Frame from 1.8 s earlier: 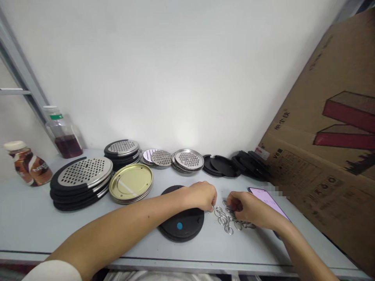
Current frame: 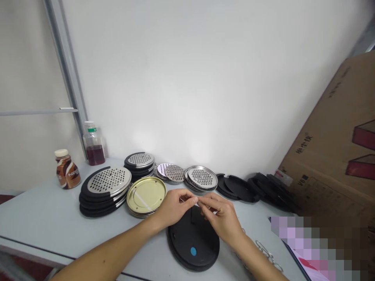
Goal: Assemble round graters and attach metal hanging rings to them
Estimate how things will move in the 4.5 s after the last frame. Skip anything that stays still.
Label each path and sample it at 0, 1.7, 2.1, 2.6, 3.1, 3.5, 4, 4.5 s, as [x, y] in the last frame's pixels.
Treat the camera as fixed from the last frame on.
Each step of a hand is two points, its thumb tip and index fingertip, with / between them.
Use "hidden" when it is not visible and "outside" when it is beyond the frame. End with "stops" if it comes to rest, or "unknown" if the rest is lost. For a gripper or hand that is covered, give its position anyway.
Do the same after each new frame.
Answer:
metal hanging ring: [196, 202] [195, 202] [196, 203] [194, 203] [194, 205] [186, 196] [194, 199] [193, 202]
left hand: [197, 198]/[198, 204] [197, 203]/[198, 203] [199, 206]/[203, 204] [197, 207]/[202, 203] [196, 205]/[204, 203] [190, 200]/[190, 196] [196, 199]/[195, 203] [197, 196]/[193, 204]

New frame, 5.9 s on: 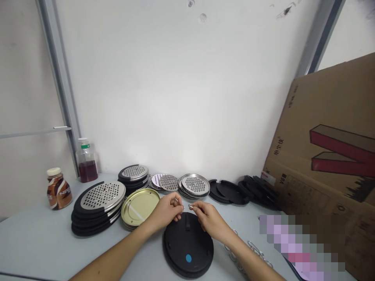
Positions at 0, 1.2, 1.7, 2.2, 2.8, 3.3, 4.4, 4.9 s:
metal hanging ring: [181, 206] [188, 208] [190, 210] [187, 207] [187, 207] [188, 207] [187, 212] [187, 213]
left hand: [185, 207]/[184, 205] [189, 211]/[194, 204] [189, 212]/[195, 205] [187, 207]/[193, 202] [187, 207]/[192, 206] [186, 207]/[190, 207] [182, 212]/[188, 213] [183, 213]/[188, 217]
right hand: [191, 206]/[189, 212] [192, 208]/[193, 217] [192, 208]/[192, 218] [191, 207]/[192, 216] [189, 214]/[189, 199] [195, 209]/[189, 208] [195, 216]/[189, 216] [196, 217]/[191, 219]

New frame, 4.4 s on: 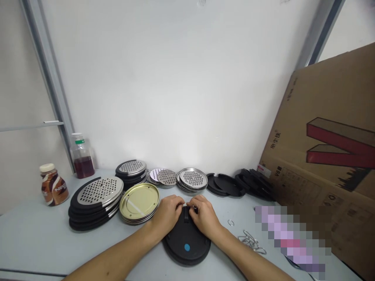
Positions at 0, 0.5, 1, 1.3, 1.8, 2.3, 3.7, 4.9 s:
black-backed round grater: [186, 234] [186, 234] [186, 234] [186, 234] [186, 234] [187, 235] [194, 206] [147, 174]
left hand: [180, 205]/[186, 206] [181, 206]/[186, 210] [182, 206]/[188, 209] [184, 209]/[189, 198] [189, 228]/[188, 207] [190, 223]/[190, 207] [192, 214]/[196, 203] [142, 163]/[143, 162]
right hand: [193, 209]/[187, 208] [193, 209]/[189, 212] [196, 210]/[192, 210] [197, 209]/[190, 206] [196, 207]/[192, 208] [196, 208]/[195, 208] [205, 202]/[205, 206] [195, 215]/[192, 209]

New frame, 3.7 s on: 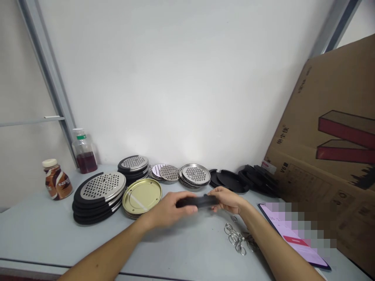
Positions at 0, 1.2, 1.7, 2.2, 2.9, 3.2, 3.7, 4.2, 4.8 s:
black-backed round grater: [197, 202] [150, 170] hidden hidden [101, 180] stops
gold round metal base: [142, 195] [142, 195] [142, 195] [142, 195] [143, 192] [143, 194] [182, 197] [199, 220] [192, 221]
left hand: [196, 210]/[200, 200] [144, 158]/[145, 157] unknown
right hand: [208, 198]/[208, 202] [198, 211]/[195, 205] [185, 243]/[179, 207] unknown

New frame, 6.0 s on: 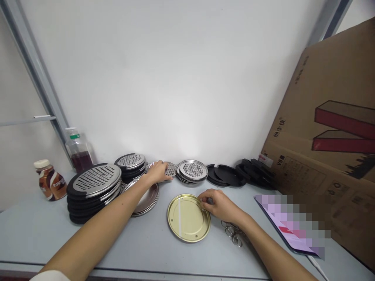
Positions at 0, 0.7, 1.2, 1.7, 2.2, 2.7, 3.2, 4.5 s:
thin perforated grater disc: [168, 169] [187, 197] [191, 212] [189, 217] stops
left hand: [172, 180]/[168, 169] [183, 216]/[185, 195] [186, 237]/[190, 211] [177, 199]/[186, 199] [174, 209]/[190, 217] [172, 193]/[181, 194] [177, 201]/[182, 201] [173, 201]/[182, 199]
right hand: [205, 203]/[198, 203] [206, 196]/[200, 194] [202, 199]/[198, 197] [202, 202]/[197, 197] [204, 199]/[197, 197] [204, 198]/[199, 195] [206, 207]/[203, 205] [207, 209]/[195, 204]

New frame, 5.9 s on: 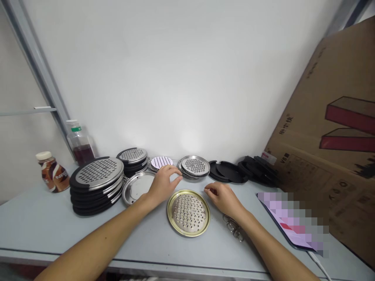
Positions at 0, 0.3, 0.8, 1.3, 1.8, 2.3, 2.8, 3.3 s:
gold round metal base: [189, 212] [189, 212] [189, 212] [189, 212] [189, 212] [189, 212] [189, 220] [190, 220]
silver perforated grater lid: [195, 165] [195, 165] [197, 163] [199, 146] [191, 194] [188, 209] [189, 211] [190, 213]
left hand: [181, 176]/[181, 176] [190, 173]/[194, 174] [191, 170]/[192, 174] [189, 155]/[193, 153] [174, 200]/[178, 175] [169, 223]/[177, 204] [168, 228]/[171, 208] [169, 231]/[174, 206]
right hand: [207, 189]/[204, 191] [208, 190]/[204, 191] [207, 190]/[204, 191] [212, 179]/[211, 173] [212, 204]/[204, 178] [212, 225]/[199, 191] [212, 225]/[201, 197] [214, 230]/[199, 194]

